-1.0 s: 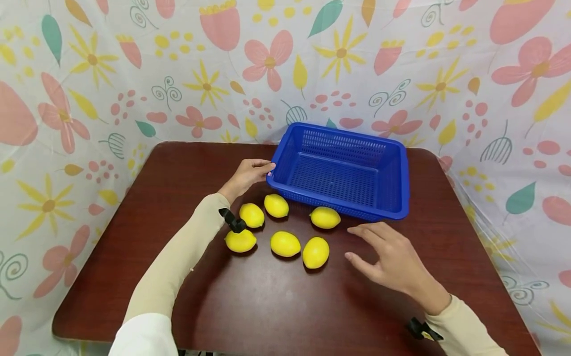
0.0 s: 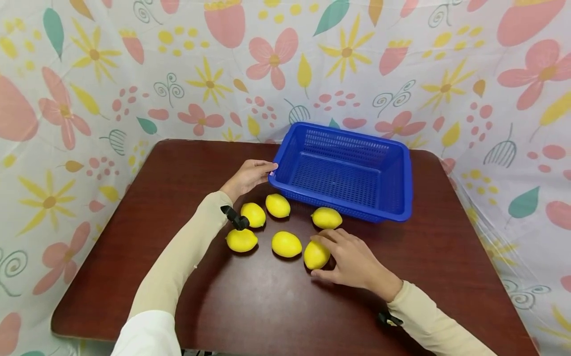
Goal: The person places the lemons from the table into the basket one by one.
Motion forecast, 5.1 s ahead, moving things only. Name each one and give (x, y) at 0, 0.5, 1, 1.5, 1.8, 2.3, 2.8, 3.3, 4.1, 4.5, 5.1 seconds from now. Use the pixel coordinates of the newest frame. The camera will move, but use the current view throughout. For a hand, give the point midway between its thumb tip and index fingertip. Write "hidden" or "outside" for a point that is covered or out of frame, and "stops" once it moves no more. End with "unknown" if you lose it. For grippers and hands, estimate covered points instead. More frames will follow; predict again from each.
yellow lemon: (317, 254) (316, 253) (316, 254) (320, 248) (334, 229) (359, 184) (368, 159) (369, 156) (364, 166) stops
right hand: (321, 256) (321, 255) (321, 255) (325, 250) (338, 231) (363, 185) (373, 159) (374, 156) (371, 165) (371, 166) (376, 151)

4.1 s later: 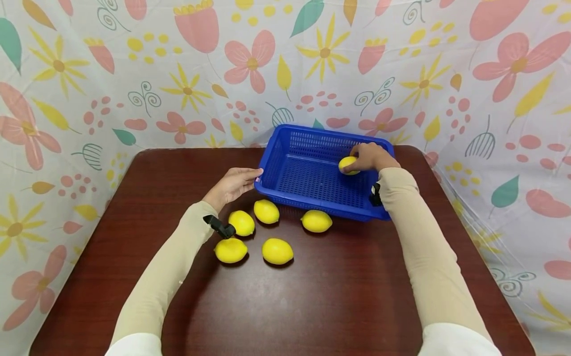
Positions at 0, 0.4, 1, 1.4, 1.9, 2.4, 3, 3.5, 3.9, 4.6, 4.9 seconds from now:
right hand: (356, 163) (357, 165) (360, 150) (361, 160) (349, 192) (332, 227) (328, 227) (322, 224) (323, 224) (324, 227) (328, 221)

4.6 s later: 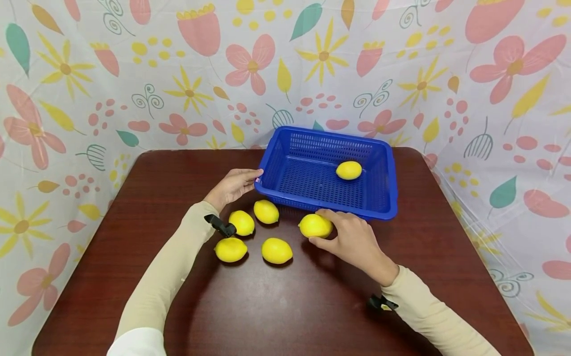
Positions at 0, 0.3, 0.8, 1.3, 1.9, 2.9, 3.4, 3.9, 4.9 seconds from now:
yellow lemon: (315, 226) (319, 220) (331, 186) (332, 161) (328, 159) (326, 168) stops
right hand: (323, 227) (326, 220) (339, 186) (340, 161) (335, 159) (335, 154) (340, 160) (319, 205) (281, 250)

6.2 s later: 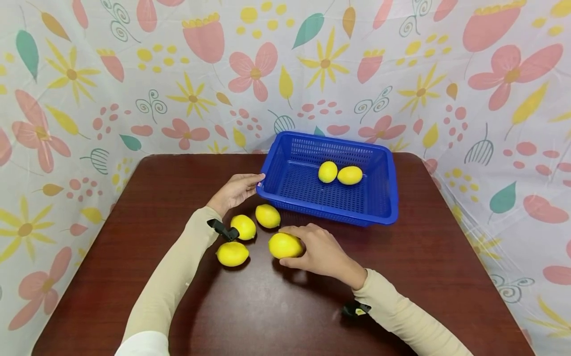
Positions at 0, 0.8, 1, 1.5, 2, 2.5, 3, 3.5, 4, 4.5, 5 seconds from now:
yellow lemon: (285, 246) (301, 206) (304, 186) (307, 165) (308, 160) (306, 165) stops
right hand: (289, 248) (305, 207) (308, 189) (312, 166) (314, 161) (312, 167) (312, 163) (309, 155) (292, 192) (282, 223) (279, 221)

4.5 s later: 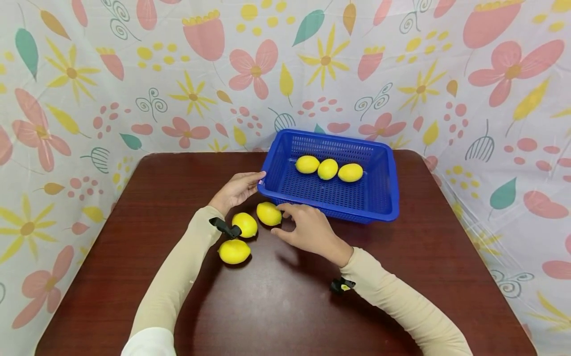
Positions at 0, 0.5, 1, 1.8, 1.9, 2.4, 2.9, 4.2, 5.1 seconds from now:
yellow lemon: (269, 214) (269, 214) (268, 214) (273, 219) (273, 219) (272, 217) (273, 205) (300, 163) (297, 176)
right hand: (283, 221) (280, 219) (274, 212) (277, 218) (276, 219) (275, 218) (277, 205) (307, 165) (305, 178)

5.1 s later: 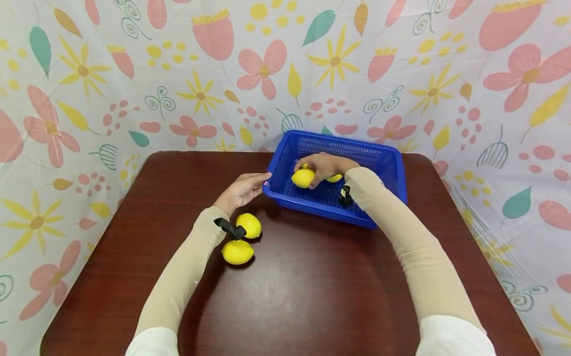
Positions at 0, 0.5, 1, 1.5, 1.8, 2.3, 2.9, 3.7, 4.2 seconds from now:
yellow lemon: (249, 225) (249, 225) (249, 225) (249, 225) (249, 225) (249, 225) (248, 225) (258, 220) (272, 219)
right hand: (311, 180) (311, 174) (309, 168) (295, 192) (284, 208) (266, 227) (257, 224) (264, 220) (278, 220)

